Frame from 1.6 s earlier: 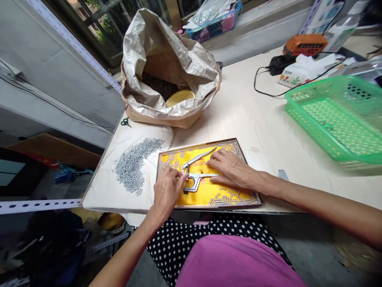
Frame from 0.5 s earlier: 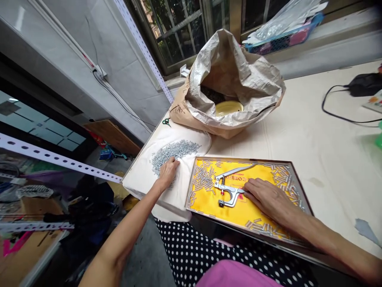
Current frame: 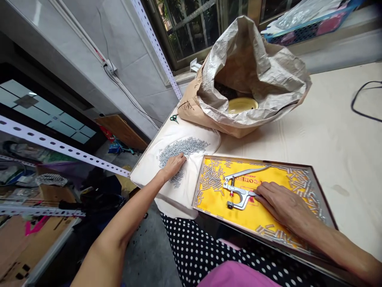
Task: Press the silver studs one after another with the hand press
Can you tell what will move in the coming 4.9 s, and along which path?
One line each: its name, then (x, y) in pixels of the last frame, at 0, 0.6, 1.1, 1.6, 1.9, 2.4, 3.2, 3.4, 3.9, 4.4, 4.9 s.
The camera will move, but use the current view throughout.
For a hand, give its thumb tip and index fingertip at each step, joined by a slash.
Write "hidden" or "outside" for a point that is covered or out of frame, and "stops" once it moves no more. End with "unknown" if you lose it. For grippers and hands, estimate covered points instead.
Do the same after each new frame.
small silver stud: hidden (183, 159) (226, 190) (232, 195) (232, 197) (232, 197) (233, 200) (234, 201) (235, 203) (235, 205) (237, 207)
left hand: (182, 161)/(184, 164) (183, 160)/(185, 161) (233, 194)/(227, 191) (237, 195)/(229, 197) (237, 196)/(228, 199) (236, 197)/(226, 200) (240, 203)/(227, 204) (243, 204)/(227, 204) (242, 206)/(226, 207) (240, 206)/(229, 210) (238, 208)/(228, 212)
right hand: (255, 196)/(259, 199) (255, 194)/(258, 199) (258, 191)/(258, 197) (260, 193)/(256, 197) (259, 192)/(255, 196) (261, 194)/(254, 195) (253, 192)/(253, 191) (256, 174)/(249, 172) (253, 168)/(253, 173) (261, 170)/(257, 171) (258, 194)/(254, 174)

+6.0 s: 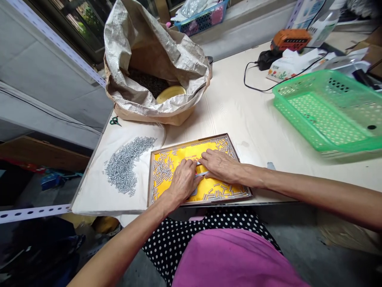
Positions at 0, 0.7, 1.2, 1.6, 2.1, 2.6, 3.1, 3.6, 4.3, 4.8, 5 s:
silver hand press pliers: (199, 171) (189, 177) (191, 181) (190, 176) (193, 181) stops
small silver stud: hidden hidden hidden hidden hidden (134, 162) (183, 190) (186, 192) (187, 194) (186, 194) hidden
left hand: (201, 176)/(198, 168) (220, 194)/(214, 181) (184, 189)/(180, 195) (175, 185)/(176, 186) (130, 169)/(134, 169) (133, 162)/(135, 163) (185, 189)/(185, 193) (187, 190)/(185, 196) (188, 192)/(184, 200) (187, 192)/(184, 200) (188, 187)/(185, 187)
right hand: (203, 174)/(203, 167) (200, 152)/(203, 153) (200, 184)/(202, 183) (199, 176)/(202, 179) (203, 181)/(206, 184) (203, 181)/(204, 182) (202, 181)/(202, 184) (204, 180)/(203, 184) (207, 186)/(195, 158) (209, 184)/(194, 164) (208, 182)/(192, 164)

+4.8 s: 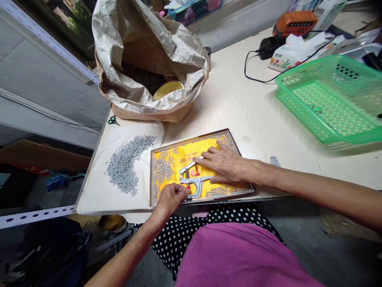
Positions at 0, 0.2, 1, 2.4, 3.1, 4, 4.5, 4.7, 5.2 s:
silver hand press pliers: (196, 179) (196, 179) (200, 166) (188, 176) (190, 177) (187, 174) (182, 169) (183, 172) (189, 174)
left hand: (189, 190)/(186, 198) (189, 185)/(187, 184) (202, 170)/(199, 169) (165, 178)/(166, 180) (134, 164)/(139, 166) (179, 185)/(176, 190) (183, 191)/(182, 194) (181, 183)/(178, 187) (185, 180)/(176, 188)
right hand: (211, 181)/(195, 162) (209, 179)/(193, 162) (202, 167)/(202, 167) (202, 177)/(205, 180) (202, 178)/(207, 181) (193, 179)/(194, 175) (180, 193)/(178, 190) (186, 193)/(184, 182) (205, 175)/(204, 178)

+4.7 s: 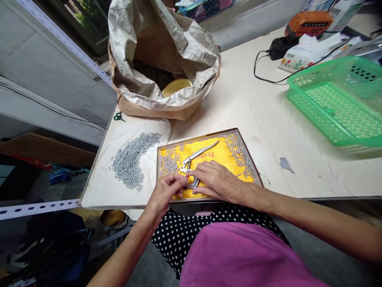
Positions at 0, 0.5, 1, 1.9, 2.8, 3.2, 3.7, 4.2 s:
silver hand press pliers: (192, 168) (196, 171) (197, 172) (197, 174) (206, 164) (192, 168) (192, 172) (197, 173)
left hand: (190, 180)/(186, 184) (192, 177)/(183, 185) (195, 184)/(186, 189) (193, 180)/(189, 180) (205, 168)/(204, 166) (215, 181)/(216, 179) (184, 179)/(183, 184) (149, 161)/(150, 162)
right hand: (194, 190)/(191, 179) (212, 173)/(211, 176) (213, 174)/(209, 177) (208, 176)/(196, 156) (209, 166)/(209, 163) (208, 146)/(210, 149) (202, 177)/(204, 174) (207, 173)/(210, 177)

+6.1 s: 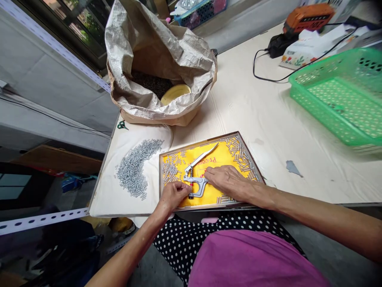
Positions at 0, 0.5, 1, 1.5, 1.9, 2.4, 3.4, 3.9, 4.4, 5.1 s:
silver hand press pliers: (200, 179) (201, 178) (200, 178) (200, 179) (205, 174) (208, 172) (196, 179) (205, 178) stops
left hand: (193, 187)/(188, 195) (193, 188)/(190, 192) (193, 189)/(190, 193) (192, 186)/(190, 188) (210, 178)/(209, 163) (208, 175)/(206, 167) (192, 187)/(188, 195) (144, 172)/(147, 173) (140, 173)/(144, 175) (146, 181)/(139, 170)
right hand: (212, 181)/(210, 184) (212, 180)/(209, 184) (213, 186)/(205, 162) (212, 180)/(202, 162) (214, 179)/(212, 163) (212, 173)/(212, 164) (208, 179)/(210, 184) (215, 181)/(219, 183) stops

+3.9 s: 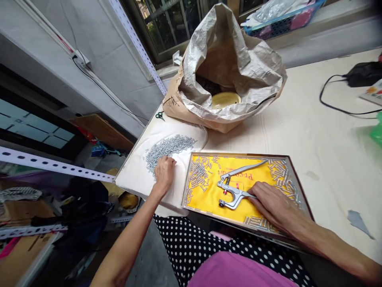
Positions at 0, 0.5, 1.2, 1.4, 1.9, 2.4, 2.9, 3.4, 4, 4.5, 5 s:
small silver stud: hidden hidden hidden hidden hidden hidden (165, 184) (217, 190) (225, 198) (225, 200) (226, 202)
left hand: (174, 162)/(175, 164) (168, 162)/(170, 165) (171, 171)/(167, 159) (183, 161)/(179, 149) (167, 189)/(166, 190) (165, 185)/(166, 186) (164, 187)/(165, 187) (222, 193)/(216, 191) (233, 199)/(220, 201) (231, 201)/(222, 204) (234, 202)/(222, 207)
right hand: (248, 198)/(251, 201) (249, 198)/(251, 201) (248, 197)/(250, 201) (248, 196)/(249, 200) (248, 199)/(249, 200) (246, 196)/(247, 195) (250, 195)/(249, 198) (250, 197)/(246, 199) (251, 198)/(244, 199) (249, 199)/(242, 198) (248, 201)/(240, 169)

